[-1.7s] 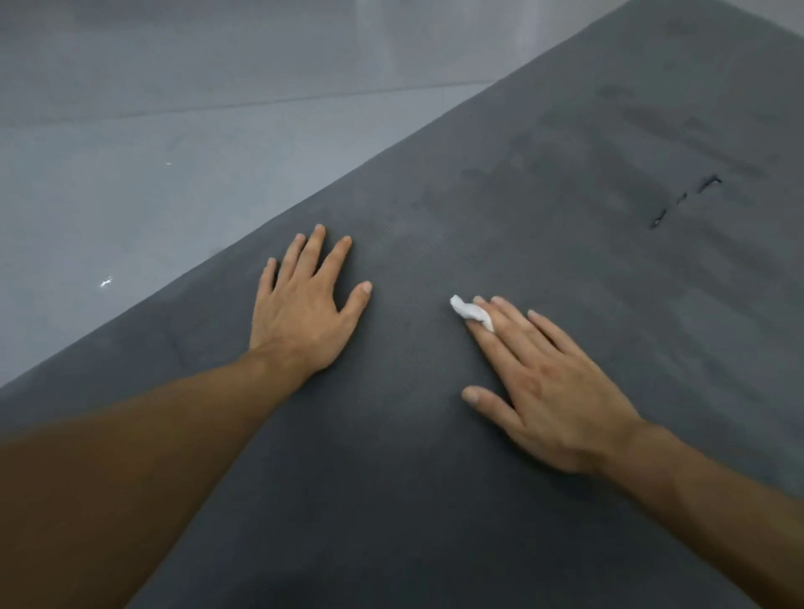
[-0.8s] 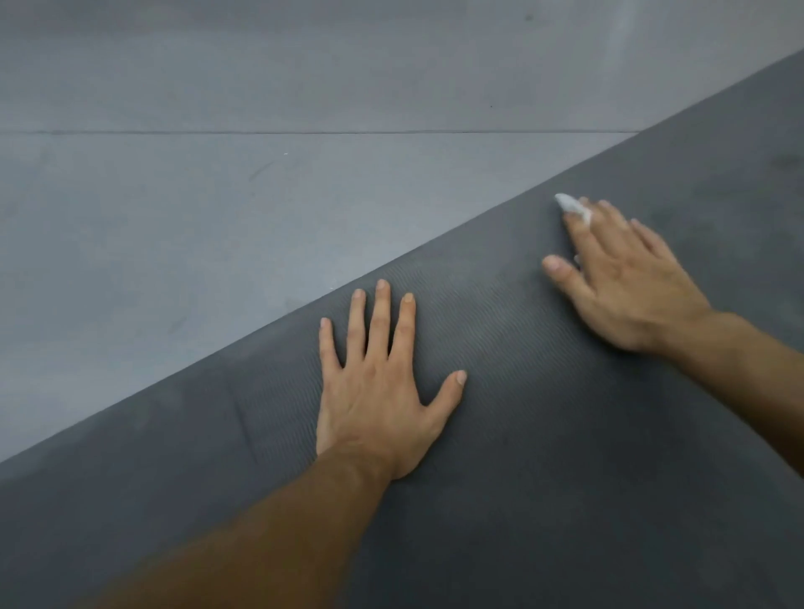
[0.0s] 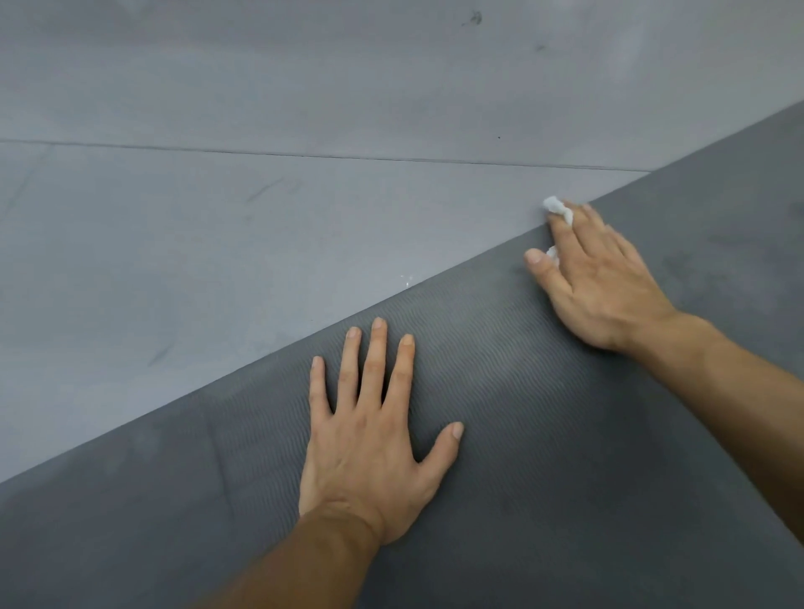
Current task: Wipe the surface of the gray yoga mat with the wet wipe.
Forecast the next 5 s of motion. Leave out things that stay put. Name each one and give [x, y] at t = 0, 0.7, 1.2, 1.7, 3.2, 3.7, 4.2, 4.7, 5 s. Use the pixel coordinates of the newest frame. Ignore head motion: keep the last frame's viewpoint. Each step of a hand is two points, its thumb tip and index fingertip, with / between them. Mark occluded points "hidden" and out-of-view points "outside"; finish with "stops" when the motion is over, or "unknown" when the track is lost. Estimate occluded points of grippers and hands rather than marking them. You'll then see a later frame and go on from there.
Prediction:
white wet wipe: [559, 211] [610, 218] [484, 345] [590, 267] [771, 253] [581, 428] [669, 309] [716, 346] outside
left hand: [451, 418]/[400, 344] [452, 417]/[403, 345] [451, 419]/[404, 345] [453, 418]/[405, 345] [452, 417]/[408, 340] [453, 418]/[406, 342] [456, 423]/[427, 344] [458, 423]/[437, 347] [456, 424]/[442, 350]
right hand: [537, 250]/[552, 209] [592, 259]/[603, 220] [495, 420]/[485, 342] [575, 323]/[579, 261] [742, 293]/[755, 255] [588, 527]/[584, 417] [644, 367]/[656, 302] [704, 409]/[704, 347] [764, 416]/[784, 346]

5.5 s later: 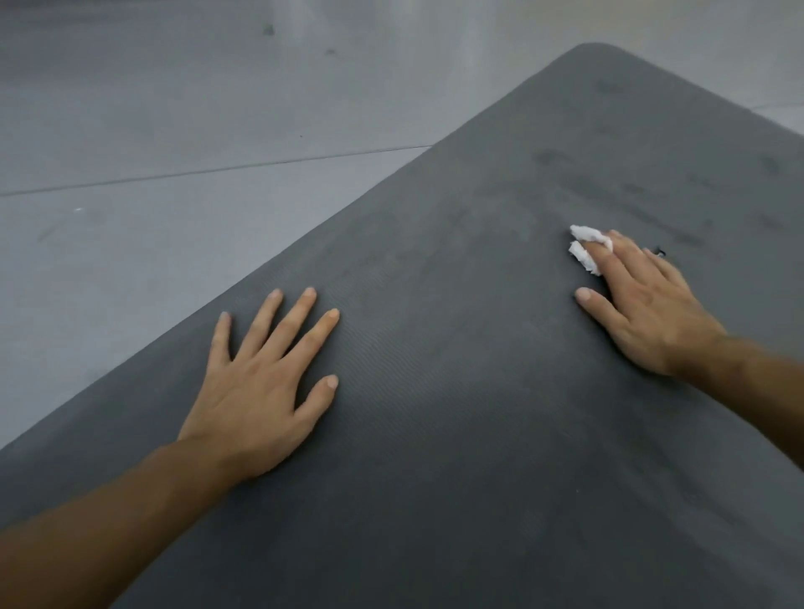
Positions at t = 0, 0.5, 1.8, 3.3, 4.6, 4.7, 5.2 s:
white wet wipe: [587, 241] [591, 241] [584, 265] [487, 177] [450, 175] [447, 187] [400, 167]
left hand: [333, 372]/[334, 307] [516, 281]/[500, 231] [504, 274]/[497, 227] [501, 287]/[498, 223] [458, 245]/[402, 216] [457, 244]/[400, 218] [443, 244]/[389, 216]
right hand: [587, 287]/[586, 243] [584, 286]/[592, 238] [581, 307]/[586, 260] [508, 206]/[495, 170] [472, 212]/[441, 177] [476, 226]/[438, 193] [405, 191]/[388, 166]

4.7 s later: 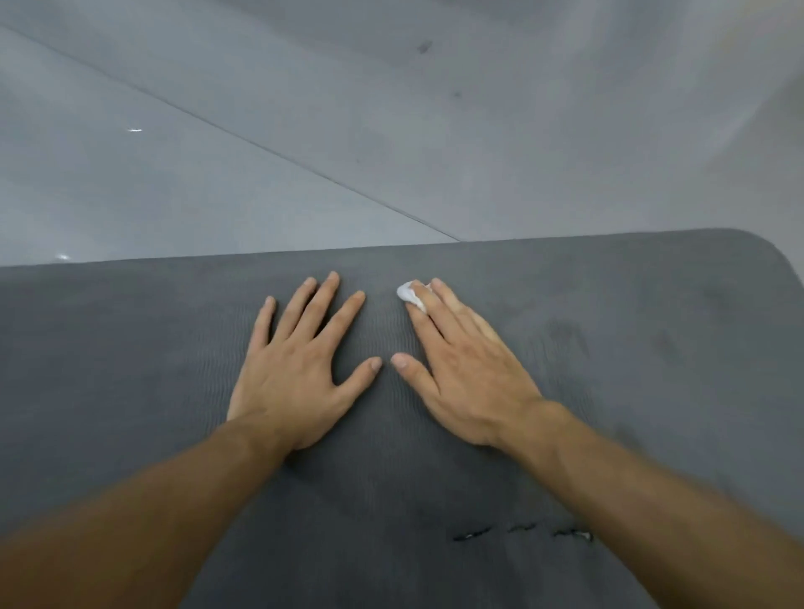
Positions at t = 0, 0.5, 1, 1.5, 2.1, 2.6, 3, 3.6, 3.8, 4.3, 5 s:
white wet wipe: [411, 295] [392, 246] [571, 242] [498, 269] [433, 321] [462, 328] [519, 316] [410, 419] [542, 349] [439, 470] [438, 567]
left hand: [374, 355]/[357, 291] [364, 345]/[347, 284] [365, 347]/[346, 282] [365, 346]/[348, 282] [364, 346]/[347, 283] [363, 347]/[346, 283] [365, 347]/[346, 283] [365, 346]/[350, 284] [368, 354]/[357, 297] [389, 429]/[376, 358] [398, 474]/[380, 393]
right hand: [398, 353]/[409, 292] [369, 272]/[392, 236] [544, 270]/[575, 243] [488, 303]/[499, 261] [431, 377]/[438, 314] [439, 397]/[454, 326] [504, 368]/[521, 327] [397, 516]/[411, 430] [530, 418]/[549, 359] [403, 590]/[434, 478] outside/[433, 584]

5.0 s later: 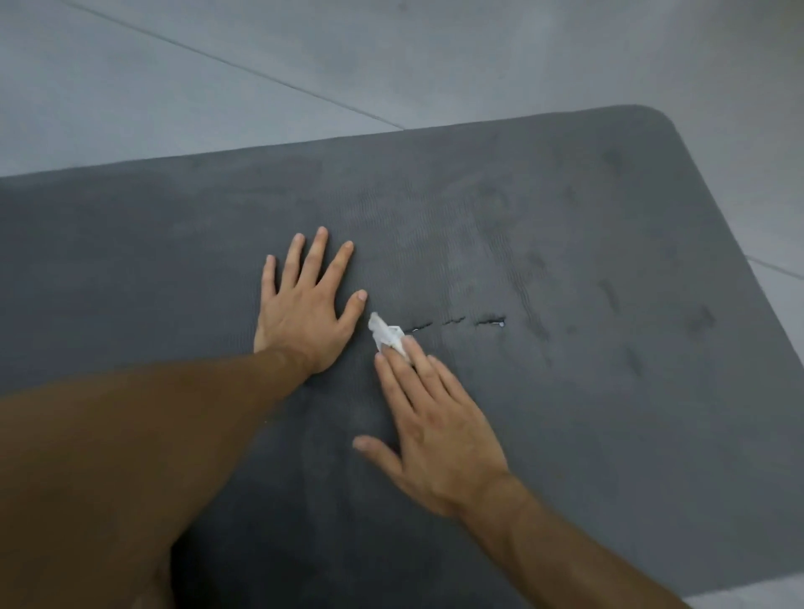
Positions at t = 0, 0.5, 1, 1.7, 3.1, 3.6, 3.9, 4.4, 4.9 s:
white wet wipe: [388, 337] [441, 309] [382, 370] [365, 421] [459, 374] [557, 385] [480, 425] [671, 334] [562, 363]
left hand: [359, 288]/[343, 239] [358, 288]/[342, 239] [358, 289]/[342, 237] [360, 289]/[342, 237] [387, 330]/[370, 280] [396, 336]/[387, 290] [452, 332]/[444, 286] stops
right hand: [359, 430]/[388, 355] [415, 360]/[435, 295] [370, 438]/[387, 367] [343, 509]/[367, 421] [441, 441]/[462, 379] [548, 443]/[562, 394] [467, 498]/[481, 429] [637, 369]/[676, 336] [553, 418]/[563, 359]

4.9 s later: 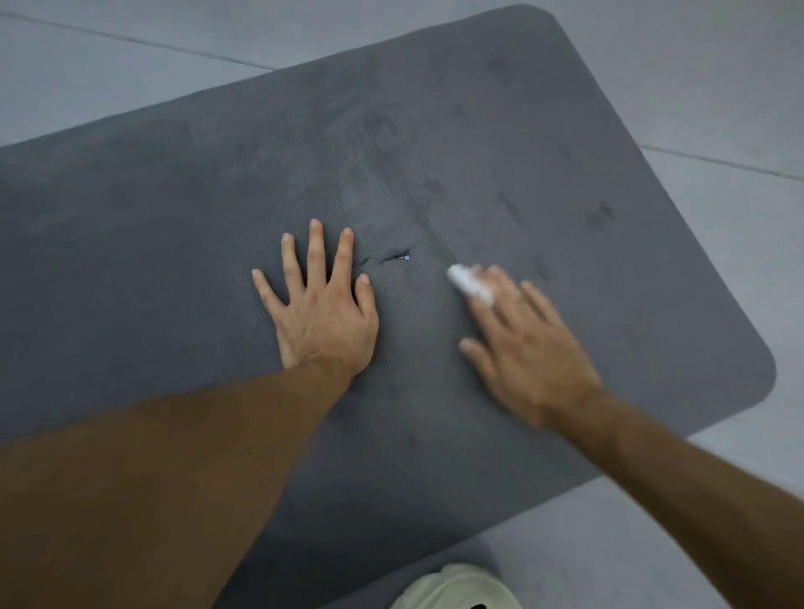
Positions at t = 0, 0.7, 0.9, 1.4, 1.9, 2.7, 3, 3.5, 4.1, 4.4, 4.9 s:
white wet wipe: [470, 284] [421, 263] [557, 222] [405, 349] [448, 234] [415, 327] [458, 329] [442, 375] [506, 333] [546, 355] [608, 315]
left hand: [358, 274]/[337, 230] [357, 274]/[337, 228] [358, 274]/[337, 228] [356, 273]/[337, 228] [357, 273]/[337, 228] [361, 275]/[343, 231] [364, 280]/[350, 235] [400, 311]/[385, 263] [441, 333]/[438, 284] [445, 335]/[439, 283] [448, 335]/[446, 281]
right hand: [468, 338]/[473, 279] [427, 313]/[426, 260] [533, 266]/[556, 220] [416, 414]/[414, 355] [423, 289]/[441, 232] [415, 394]/[421, 332] [462, 385]/[466, 325] [445, 447]/[450, 380] [497, 397]/[510, 337] [540, 414]/[548, 351] [573, 364]/[611, 313]

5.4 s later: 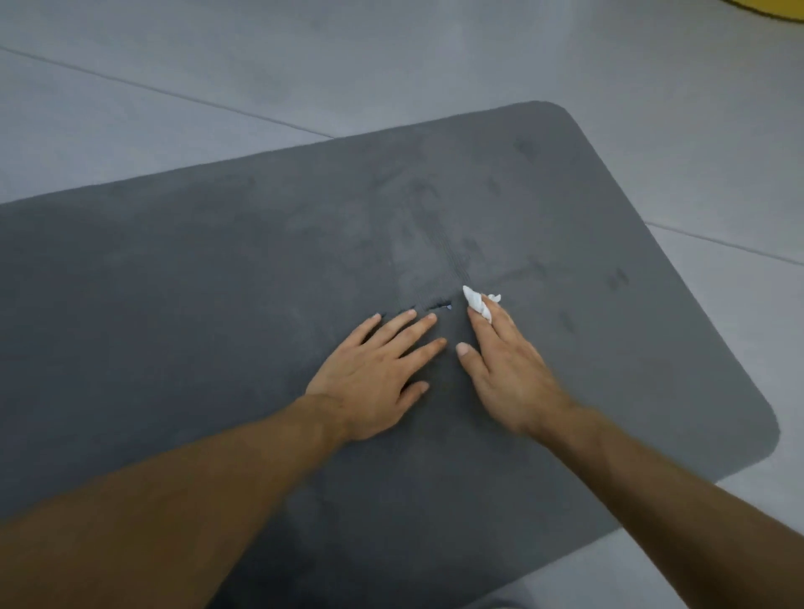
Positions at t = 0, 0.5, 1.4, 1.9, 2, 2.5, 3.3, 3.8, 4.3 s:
white wet wipe: [479, 303] [360, 153] [370, 134] [365, 144] [367, 147] [367, 143] [435, 196] [480, 193] [526, 181]
left hand: [428, 377]/[443, 331] [353, 191]/[361, 177] [348, 89]/[346, 112] [302, 88]/[320, 106] [305, 78]/[316, 107] [350, 38]/[335, 88] [422, 128]/[405, 176] [441, 138]/[445, 172] [446, 176]/[439, 160]
right hand: [461, 339]/[472, 288] [373, 175]/[344, 145] [357, 102]/[370, 112] [411, 130]/[399, 136] [418, 130]/[403, 148] [378, 162]/[375, 157] [476, 134]/[428, 173] [495, 182]/[486, 176] [554, 174]/[537, 161]

